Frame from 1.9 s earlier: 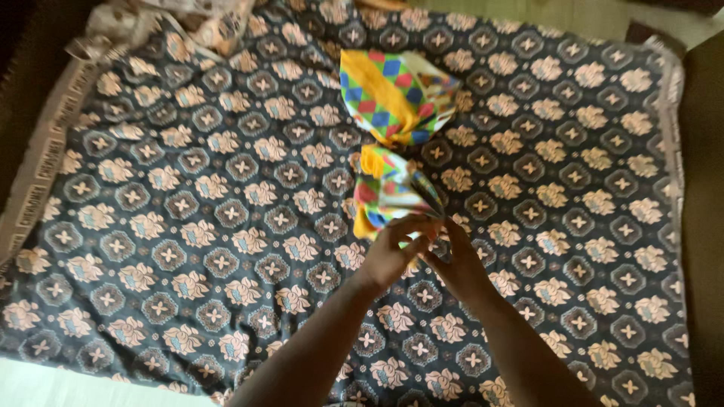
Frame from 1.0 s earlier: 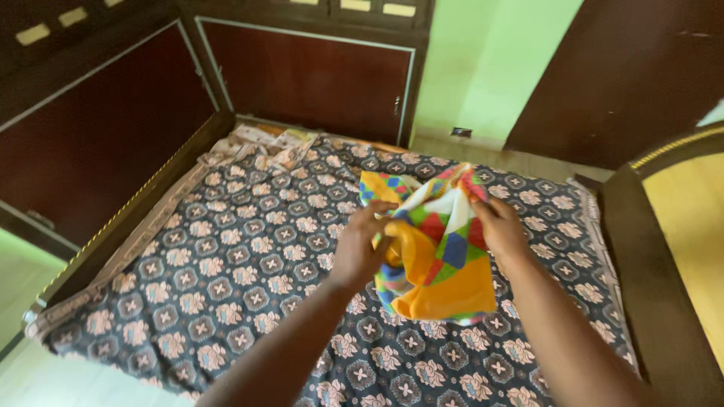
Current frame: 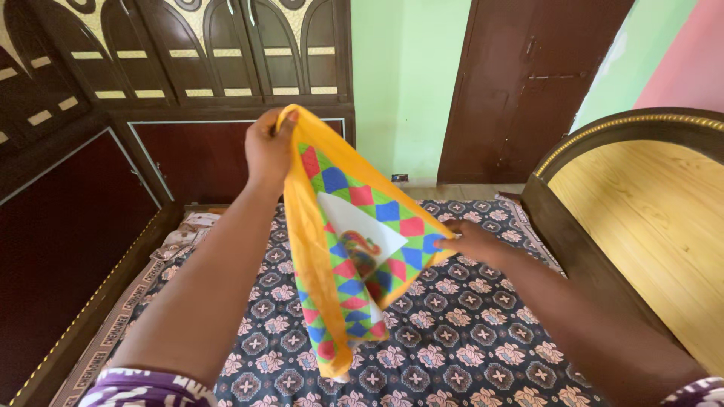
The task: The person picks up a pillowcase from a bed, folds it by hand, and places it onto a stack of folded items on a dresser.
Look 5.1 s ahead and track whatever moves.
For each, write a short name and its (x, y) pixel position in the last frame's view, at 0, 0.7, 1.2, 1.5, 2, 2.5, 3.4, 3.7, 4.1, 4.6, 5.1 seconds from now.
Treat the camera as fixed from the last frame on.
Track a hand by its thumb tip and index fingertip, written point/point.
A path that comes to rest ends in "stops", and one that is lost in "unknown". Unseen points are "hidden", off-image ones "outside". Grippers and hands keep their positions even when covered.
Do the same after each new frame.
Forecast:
yellow pillowcase with colorful diamonds and elephant print: (351, 240) (382, 234) (398, 227) (362, 236) (321, 267) (397, 281) (425, 240) (411, 238) (376, 239) (381, 244) (392, 313)
left hand: (296, 115)/(298, 115) (273, 142)/(275, 134) (269, 151)/(271, 150) (266, 153)/(269, 149) (357, 160)/(358, 152) (360, 163)/(351, 154) (330, 268)/(327, 266) (283, 238)/(282, 235) (259, 230)/(249, 216) (253, 248)/(252, 240) (264, 362)/(265, 359)
right hand: (436, 244)/(438, 235) (488, 163)/(485, 146) (514, 117)/(505, 131) (528, 114)/(520, 123) (395, 170)/(386, 148) (378, 166)/(373, 164) (525, 46)/(520, 39) (551, 89)/(542, 83) (527, 147)/(524, 144) (510, 176)/(508, 178) (511, 281)/(509, 285)

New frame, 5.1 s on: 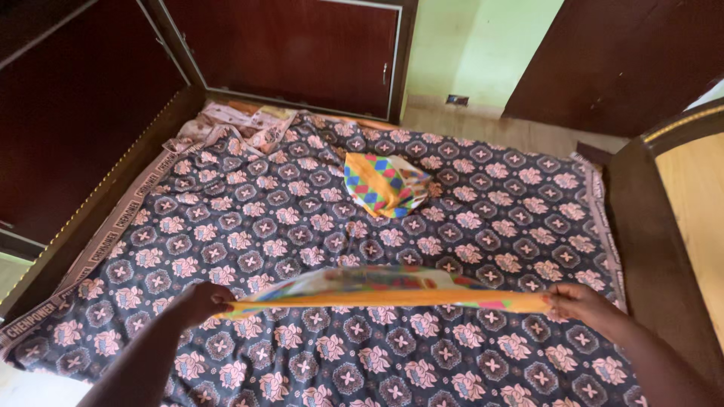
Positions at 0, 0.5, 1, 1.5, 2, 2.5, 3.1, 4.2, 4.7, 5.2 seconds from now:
yellow pillowcase with colorful diamonds and elephant print: (385, 291) (360, 292) (362, 261) (367, 272) (365, 275) (363, 311) (371, 278) (368, 274) (378, 320) (370, 300)
left hand: (231, 309)/(234, 303) (245, 234)/(247, 231) (287, 235)/(279, 223) (268, 305)/(269, 318) (259, 320)/(259, 324) (243, 356)/(245, 362) (274, 247)/(276, 249) (291, 283)/(302, 268) (253, 300)/(261, 298) (290, 277)/(290, 262)
right hand: (545, 297)/(541, 299) (518, 247)/(517, 253) (459, 253)/(469, 240) (461, 334)/(464, 335) (470, 351)/(468, 354) (481, 378)/(482, 384) (481, 265)/(480, 267) (438, 302)/(429, 281) (507, 314)/(505, 314) (442, 286)/(438, 265)

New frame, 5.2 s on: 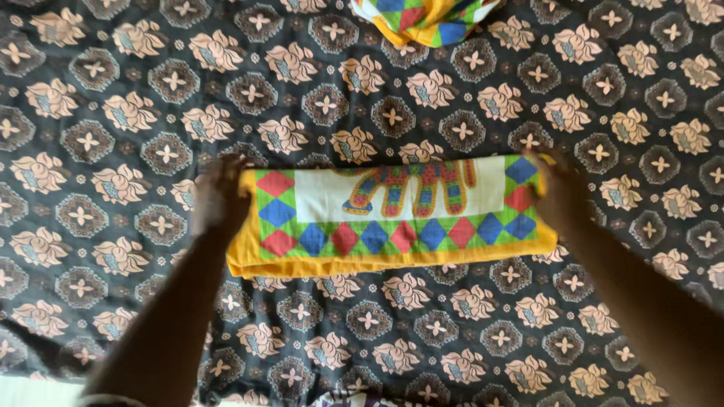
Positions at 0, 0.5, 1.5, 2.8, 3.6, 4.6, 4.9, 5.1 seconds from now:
yellow pillowcase with colorful diamonds and elephant print: (394, 215) (388, 215) (388, 215) (387, 225) (475, 219) (479, 212) (481, 210) (472, 212)
left hand: (243, 190)/(237, 160) (334, 257)/(332, 222) (240, 283)/(261, 255) (265, 262)/(241, 236) (446, 251)/(451, 217) (379, 187)/(382, 177) (402, 185)/(401, 176) (381, 173)/(382, 171)
right hand: (527, 189)/(527, 152) (403, 260)/(399, 230) (499, 260)/(487, 237) (414, 256)/(404, 226) (535, 229)/(529, 215) (429, 276)/(429, 275) (414, 269)/(413, 265) (405, 285)/(406, 281)

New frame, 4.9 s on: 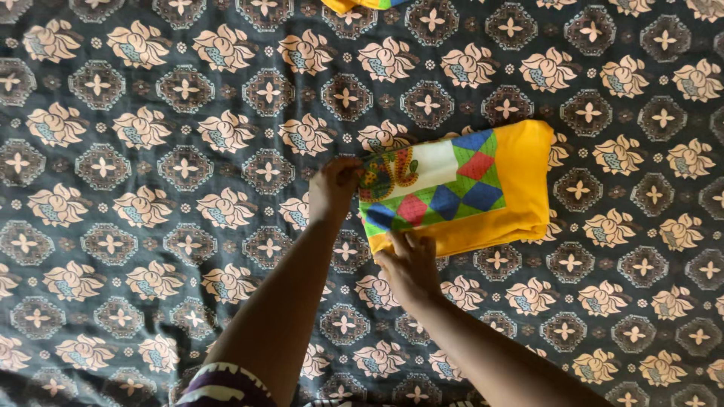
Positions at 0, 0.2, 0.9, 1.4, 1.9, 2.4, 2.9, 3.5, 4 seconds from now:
yellow pillowcase with colorful diamonds and elephant print: (455, 190) (444, 193) (437, 196) (383, 225) (385, 225) (380, 225) (384, 227) (420, 226) (433, 231)
left hand: (360, 172)/(358, 161) (338, 160)/(340, 158) (368, 252)/(354, 219) (303, 256)/(287, 229) (377, 241)/(349, 190) (355, 225)/(336, 188) (309, 250)/(296, 220) (403, 284)/(407, 228) (438, 249)/(445, 217)
right hand: (383, 263)/(382, 259) (372, 283)/(372, 279) (413, 245)/(422, 216) (436, 245)/(453, 221) (465, 237)/(487, 213) (391, 216)/(398, 185) (375, 246)/(387, 211) (454, 239)/(426, 218) (472, 227)/(466, 221)

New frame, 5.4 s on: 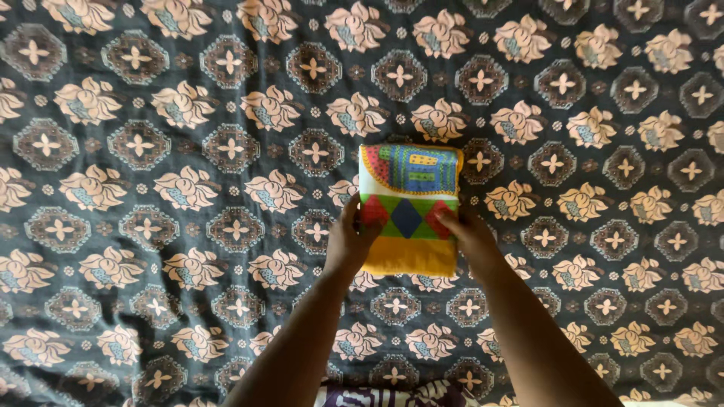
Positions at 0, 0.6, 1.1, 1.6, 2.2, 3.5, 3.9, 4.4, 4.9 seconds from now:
yellow pillowcase with colorful diamonds and elephant print: (409, 210) (483, 372) hidden hidden hidden hidden outside outside outside
left hand: (379, 223)/(360, 194) outside/(314, 265) unknown
right hand: (440, 213)/(436, 208) (684, 405)/(551, 274) unknown

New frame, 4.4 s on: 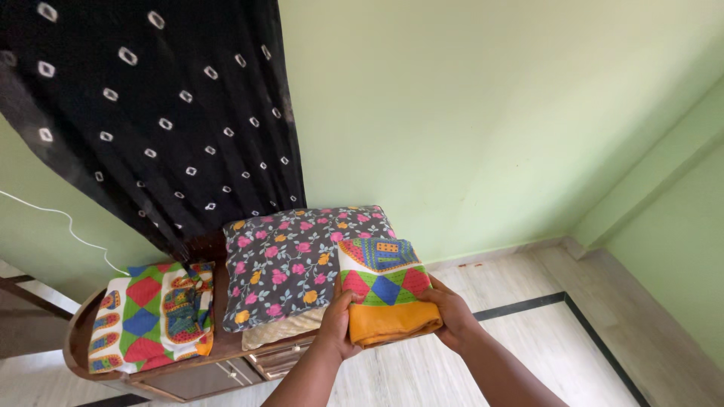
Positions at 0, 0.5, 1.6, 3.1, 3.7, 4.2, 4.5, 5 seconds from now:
yellow pillowcase with colorful diamonds and elephant print: (387, 289) (365, 243) (350, 225) hidden hidden hidden hidden hidden
left hand: (360, 296)/(354, 267) (344, 249)/(338, 229) (281, 219)/(267, 209) unknown
right hand: (421, 292)/(412, 274) (389, 248)/(388, 235) (385, 190)/(379, 181) (46, 269)/(24, 272) outside outside outside outside

